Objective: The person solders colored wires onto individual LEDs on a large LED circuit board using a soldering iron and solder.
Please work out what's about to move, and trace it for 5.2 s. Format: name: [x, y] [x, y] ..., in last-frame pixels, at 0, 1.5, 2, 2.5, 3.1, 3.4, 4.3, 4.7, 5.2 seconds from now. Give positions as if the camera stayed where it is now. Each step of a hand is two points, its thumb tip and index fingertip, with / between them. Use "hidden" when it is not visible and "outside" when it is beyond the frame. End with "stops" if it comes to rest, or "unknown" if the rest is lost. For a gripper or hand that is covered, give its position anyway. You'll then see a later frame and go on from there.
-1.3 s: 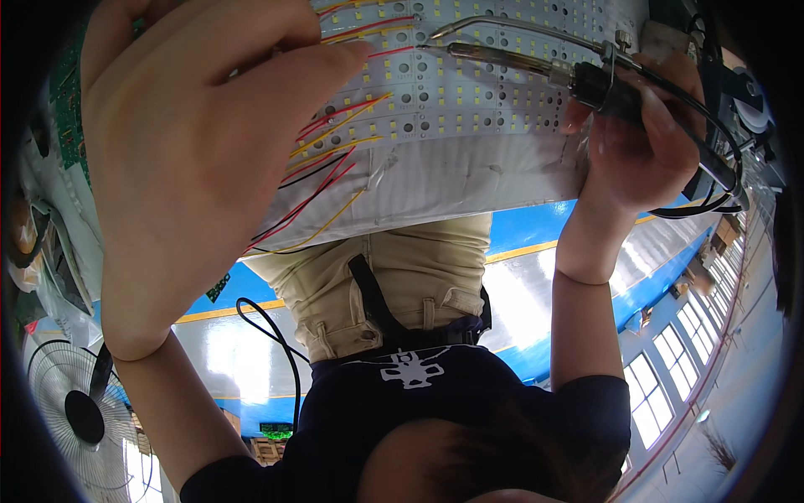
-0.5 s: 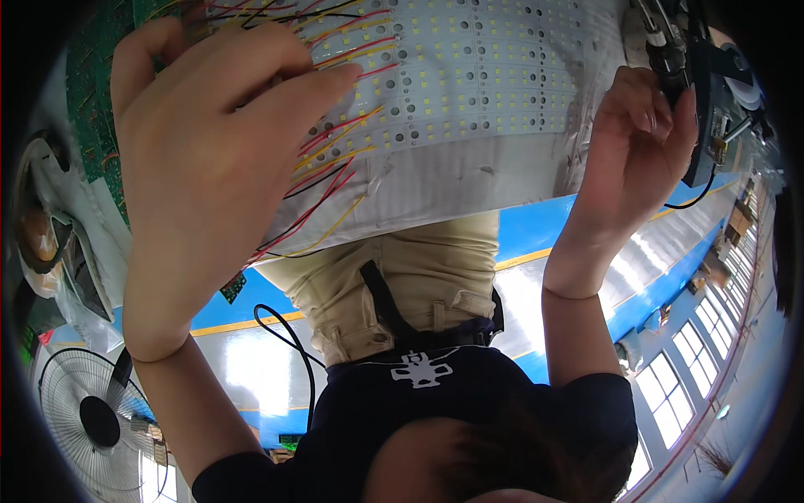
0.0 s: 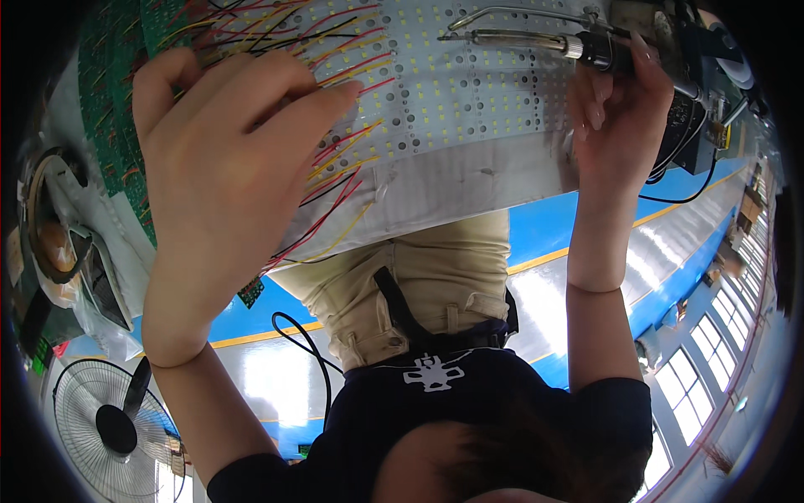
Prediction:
soldering iron with solder feed tube: [601, 52] [566, 79] [566, 78] [564, 77] [574, 68] [561, 60] [557, 66] stops
red wire: [364, 64] [364, 64] [364, 64] [364, 64] [364, 64] [385, 57] stops
left hand: [311, 117]/[344, 95] [318, 115]/[351, 93] [316, 113]/[351, 95] [314, 114]/[348, 96] [312, 120]/[342, 100] [328, 116]/[364, 72] [317, 120]/[359, 75] [317, 120]/[357, 75] [329, 120]/[368, 75]
right hand: [648, 58]/[610, 57] [625, 75]/[589, 56] [620, 75]/[586, 54] [584, 72]/[576, 57] [590, 61]/[603, 43] [609, 68]/[604, 47] [613, 66]/[582, 55] [613, 69]/[578, 57] [618, 69]/[585, 54]

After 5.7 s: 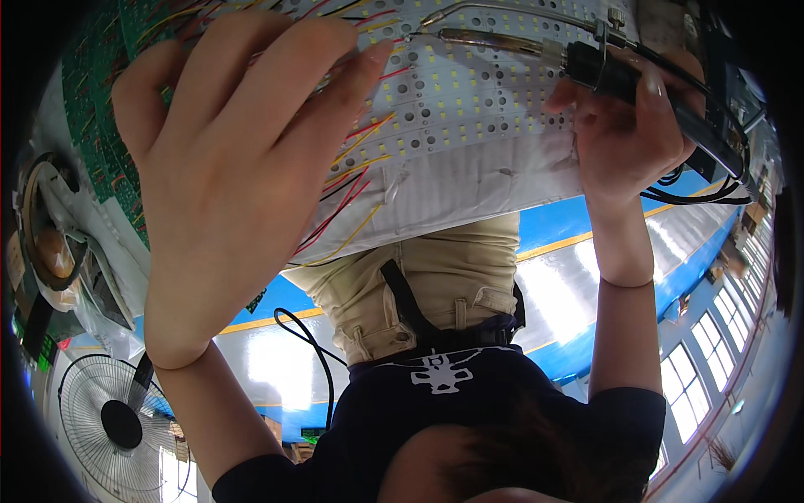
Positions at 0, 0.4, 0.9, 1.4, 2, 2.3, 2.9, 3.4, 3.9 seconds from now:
right hand: [619, 58]/[613, 52] [611, 62]/[623, 57] [624, 64]/[619, 51] [646, 74]/[619, 46] [648, 75]/[617, 50] [616, 61]/[638, 51] [600, 59]/[621, 54] [608, 58]/[616, 50] [613, 58]/[627, 46]

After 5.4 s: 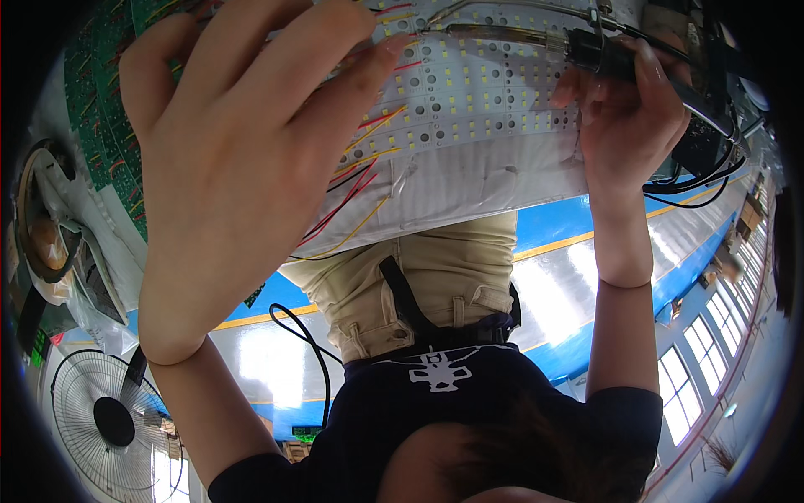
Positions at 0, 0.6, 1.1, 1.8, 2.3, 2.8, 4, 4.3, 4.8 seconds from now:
soldering iron with solder feed tube: [595, 53] [599, 53] [602, 51] [594, 53] [591, 52] [593, 50] [620, 87] [616, 84] [612, 78]
red wire: [415, 34] [416, 35] [411, 34] [409, 35] [410, 36] [411, 34] [361, 52] stops
left hand: [340, 98]/[393, 52] [338, 103]/[397, 52] [339, 103]/[400, 51] [327, 103]/[389, 51] [324, 99]/[386, 51] [324, 99]/[387, 51] [119, 161]/[122, 133] [174, 224]/[177, 208] [199, 192]/[188, 181]
right hand: [647, 64]/[604, 39] [655, 61]/[614, 42] [651, 59]/[606, 45] [644, 55]/[621, 45] [637, 55]/[614, 45] [639, 51]/[602, 40] [660, 96]/[628, 69] [659, 97]/[631, 70] [650, 95]/[623, 68]

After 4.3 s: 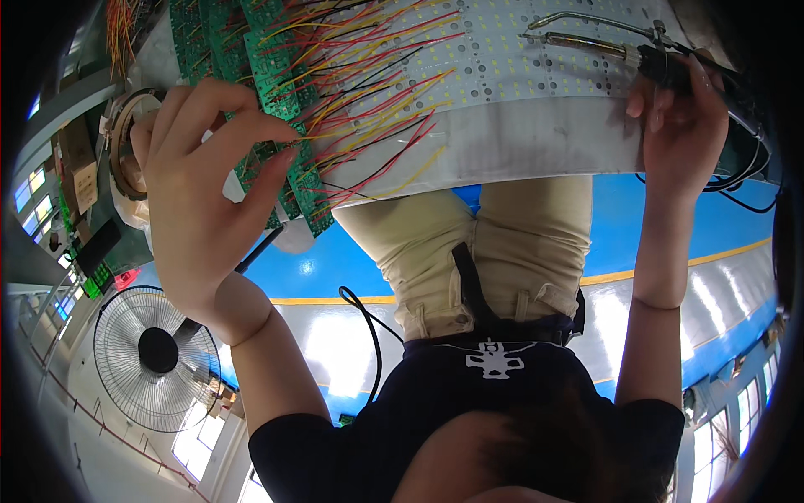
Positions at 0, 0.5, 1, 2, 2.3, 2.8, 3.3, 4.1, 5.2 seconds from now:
soldering iron with solder feed tube: [661, 68] [657, 63] [647, 63] [636, 76] [634, 79] [633, 77] [633, 84] [645, 83] [652, 88]
left hand: [272, 152]/[279, 135] [298, 133]/[291, 119] [372, 99]/[375, 90] [389, 75]/[405, 62] [389, 77]/[409, 65] [392, 76]/[409, 64] [407, 75]/[425, 60] [411, 75]/[431, 62] [410, 75]/[430, 66]
right hand: [701, 78]/[670, 52] [694, 77]/[664, 51] [686, 75]/[657, 56] [683, 81]/[648, 56] [680, 85]/[647, 60] [678, 80]/[643, 54] [672, 87]/[646, 63] [677, 81]/[679, 62] [697, 89]/[677, 62]

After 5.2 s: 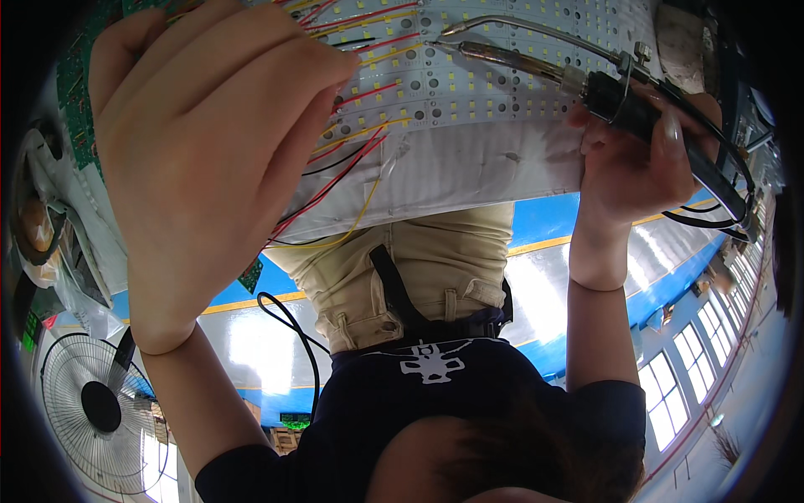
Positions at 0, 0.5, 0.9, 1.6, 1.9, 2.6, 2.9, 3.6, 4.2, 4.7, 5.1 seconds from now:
soldering iron with solder feed tube: [616, 102] [635, 86] [628, 66] [585, 75] [577, 79] [557, 73] [552, 68] [543, 63] [559, 60] [579, 75] [592, 104]
red wire: [371, 92] [371, 92] [371, 92] [371, 92] [371, 92] [371, 92] [371, 92] [371, 92] [371, 92] [331, 88] [365, 78]
yellow wire: [389, 55] [326, 61] stops
left hand: [327, 78]/[358, 67] [299, 64]/[337, 25] [167, 221]/[160, 205] [195, 176]/[188, 172] [192, 174]/[184, 170] [183, 197]/[170, 190] [185, 184]/[173, 180] [181, 178]/[178, 169] [249, 131]/[254, 118] [277, 128]/[283, 115] [321, 104]/[334, 90]
right hand: [669, 115]/[650, 82] [668, 100]/[653, 80] [669, 93]/[655, 70] [648, 99]/[628, 67] [641, 107]/[619, 71] [621, 93]/[596, 66] [618, 91]/[598, 61] [605, 77]/[589, 48] [620, 77]/[599, 49] [642, 86]/[604, 53] [642, 103]/[603, 72]

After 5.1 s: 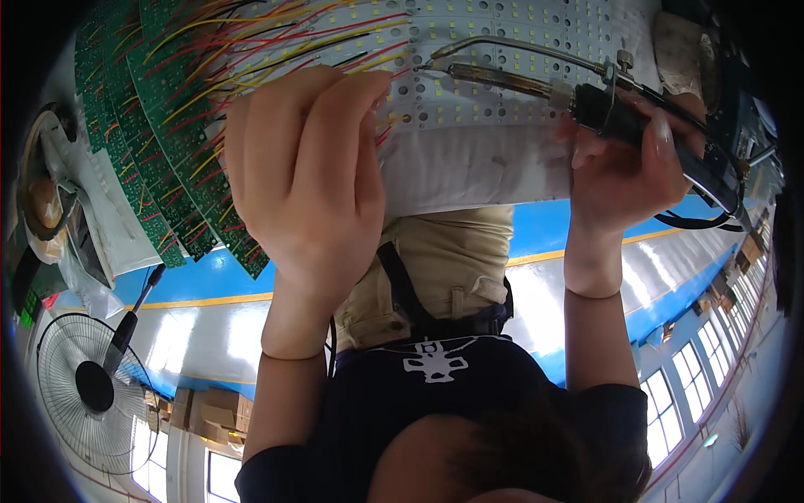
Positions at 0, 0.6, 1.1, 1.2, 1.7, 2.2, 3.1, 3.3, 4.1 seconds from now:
soldering iron with solder feed tube: [605, 113] [612, 122] [611, 118] [611, 118] [607, 109] [604, 105] [595, 101] [596, 102] [599, 109]
red wire: [401, 73] [406, 73] [405, 69] [407, 68] [386, 73] [378, 84] [389, 72] stops
left hand: [356, 94]/[371, 82] [364, 98]/[384, 85] [356, 82]/[377, 72] [360, 81]/[377, 72] [346, 93]/[348, 86] [330, 102]/[321, 93] [335, 92]/[348, 79] [341, 91]/[350, 79] [346, 86]/[352, 78]
right hand: [651, 113]/[616, 84] [601, 112]/[609, 101] [608, 113]/[612, 101] [613, 115]/[615, 99] [648, 123]/[636, 91] [654, 119]/[632, 94] [646, 109]/[619, 87] [647, 110]/[622, 89] [641, 117]/[626, 92]

